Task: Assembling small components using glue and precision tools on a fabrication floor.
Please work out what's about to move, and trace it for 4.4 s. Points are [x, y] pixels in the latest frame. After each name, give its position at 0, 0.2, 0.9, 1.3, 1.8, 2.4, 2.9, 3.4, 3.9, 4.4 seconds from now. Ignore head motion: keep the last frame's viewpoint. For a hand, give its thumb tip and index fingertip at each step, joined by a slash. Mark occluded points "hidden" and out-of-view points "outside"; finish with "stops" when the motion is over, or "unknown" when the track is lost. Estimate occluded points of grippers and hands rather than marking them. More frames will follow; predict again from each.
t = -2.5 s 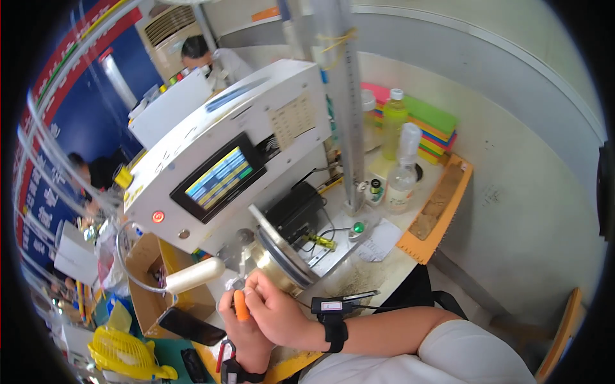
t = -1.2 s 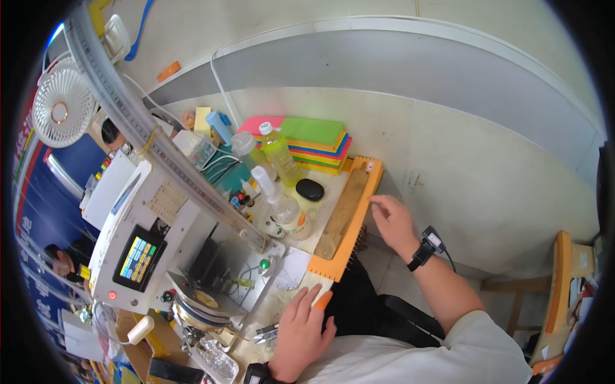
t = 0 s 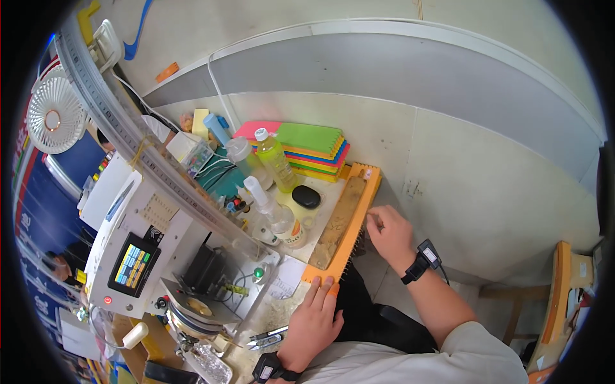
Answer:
left hand: [340, 311]/[332, 293] [341, 311]/[333, 292] [336, 308]/[334, 286] [343, 291]/[338, 268] [340, 299]/[335, 272] [295, 375]/[292, 365] [289, 374]/[286, 363] [290, 376]/[288, 365] [290, 375]/[289, 364] [276, 373]/[275, 363]
right hand: [372, 218]/[373, 214] [371, 216]/[373, 215] [371, 216]/[373, 213] [373, 217]/[375, 214] [369, 203]/[366, 204] [282, 21]/[281, 27] [99, 3]/[97, 9] [170, 103]/[165, 110] [254, 227]/[256, 227] [251, 232]/[250, 233]

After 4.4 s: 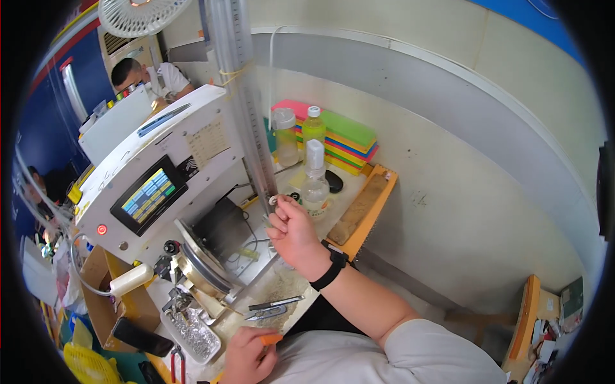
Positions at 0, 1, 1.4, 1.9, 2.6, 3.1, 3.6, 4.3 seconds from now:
left hand: [274, 349]/[277, 337] [171, 289]/[179, 290] [196, 296]/[205, 299] [184, 333]/[178, 331] [190, 326]/[185, 325] [186, 312]/[173, 292] [168, 304]/[169, 298] [209, 345]/[195, 327]
right hand: [279, 198]/[278, 199] [201, 273]/[191, 267] [224, 250]/[218, 256] [252, 249]/[243, 237] [262, 245]/[259, 235] [257, 341]/[246, 344] [247, 347]/[237, 346] [191, 301]/[191, 301]

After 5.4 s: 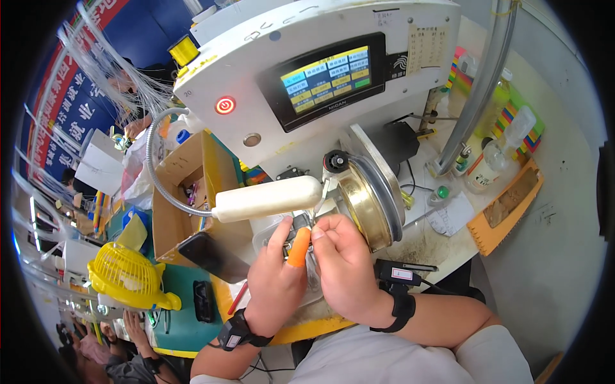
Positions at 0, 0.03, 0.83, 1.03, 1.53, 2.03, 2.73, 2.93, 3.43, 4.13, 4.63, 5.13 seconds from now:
thin glue applicator stick: [338, 249] [338, 249] [338, 249] [338, 249] [338, 249] [338, 249] [338, 249] [338, 249] [345, 250] [341, 253] [339, 254] [339, 262]
left hand: [298, 261]/[306, 235] [300, 259]/[306, 233] [300, 255]/[277, 226] [300, 260]/[277, 217] [308, 223]/[315, 206] [313, 222]/[315, 204] [319, 266]/[318, 258] [324, 281]/[331, 275] [326, 279]/[327, 273] stops
right hand: [319, 232]/[315, 234] [318, 232]/[314, 234] [322, 238]/[322, 237] [326, 242]/[326, 244] [322, 225]/[320, 225] [316, 216]/[311, 207] [339, 275]/[334, 277] [347, 309]/[351, 306] [362, 270]/[357, 255] [402, 291]/[400, 286] [398, 296]/[397, 288] [366, 281]/[360, 260]

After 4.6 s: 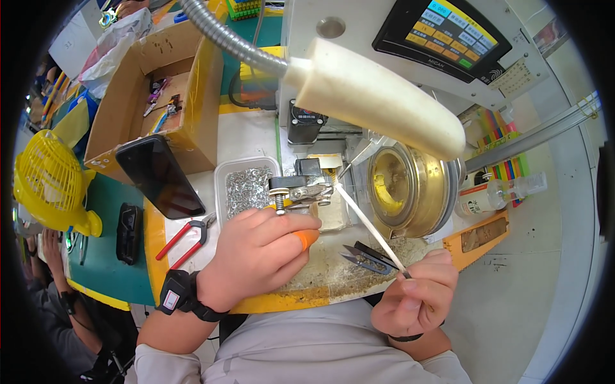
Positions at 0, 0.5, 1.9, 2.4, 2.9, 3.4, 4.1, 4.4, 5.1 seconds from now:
black thread snips: [367, 261] [367, 261] [367, 261] [367, 261] [367, 261] [367, 261] [371, 256] [375, 250] [368, 253]
thin glue applicator stick: [373, 230] [336, 235] stops
left hand: [297, 245]/[306, 242] [297, 245]/[306, 241] [300, 243]/[306, 241] [242, 212]/[253, 194] [253, 191]/[254, 180] [265, 232]/[265, 222] [313, 248]/[310, 242] stops
right hand: [399, 294]/[405, 286] [339, 261]/[344, 236] [421, 226]/[443, 199] [417, 228]/[439, 201] [418, 229]/[439, 204] [411, 240]/[425, 223] [393, 254]/[394, 242] [395, 253]/[395, 243] [389, 258]/[387, 251]

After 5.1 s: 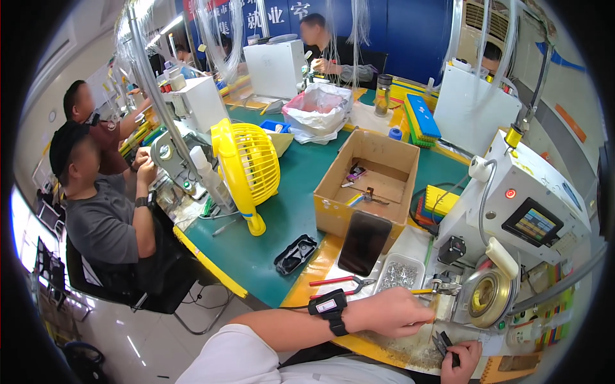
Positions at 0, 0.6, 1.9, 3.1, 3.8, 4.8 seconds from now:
black thread snips: [441, 346] [439, 345] [442, 348] [448, 350] [450, 356] [457, 356]
left hand: [418, 325]/[420, 320] [416, 325]/[416, 321] [416, 327]/[418, 321] [421, 300]/[435, 296] [451, 287]/[449, 285] [469, 285]/[463, 283]
right hand: [451, 355]/[452, 348] [452, 354]/[453, 348] [453, 358]/[455, 354] [437, 355]/[443, 351] [441, 353]/[447, 345] [459, 353]/[460, 345]

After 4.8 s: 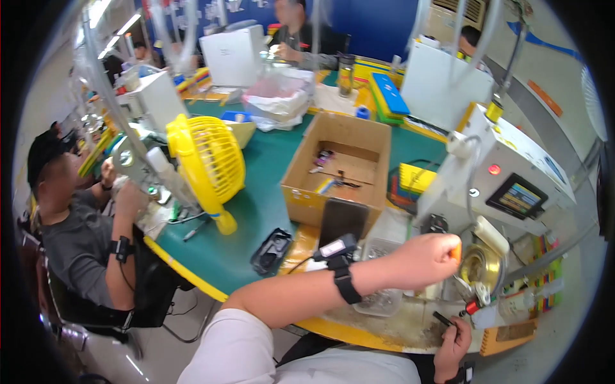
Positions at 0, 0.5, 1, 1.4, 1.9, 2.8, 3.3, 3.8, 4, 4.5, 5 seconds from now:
black thread snips: [450, 331] [454, 316] [442, 280] [441, 275] [440, 280] [434, 324] [442, 330] [442, 330] hidden hidden hidden
left hand: [454, 262]/[447, 261] [441, 266]/[437, 266] [438, 263]/[438, 263] [436, 263]/[438, 263] [439, 257]/[441, 255] [345, 164]/[347, 138] [394, 213]/[417, 188] [330, 163]/[351, 134] [321, 167]/[344, 134] [411, 280]/[431, 250] [399, 279]/[422, 258]
right hand: [451, 328]/[451, 320] [445, 309]/[459, 302] [438, 283]/[450, 280] [438, 282]/[448, 285] [438, 285]/[447, 285] [430, 322]/[439, 318] [414, 331]/[416, 325] [405, 328]/[406, 325] [412, 328]/[413, 324] [434, 276]/[435, 271] [434, 269]/[432, 269]

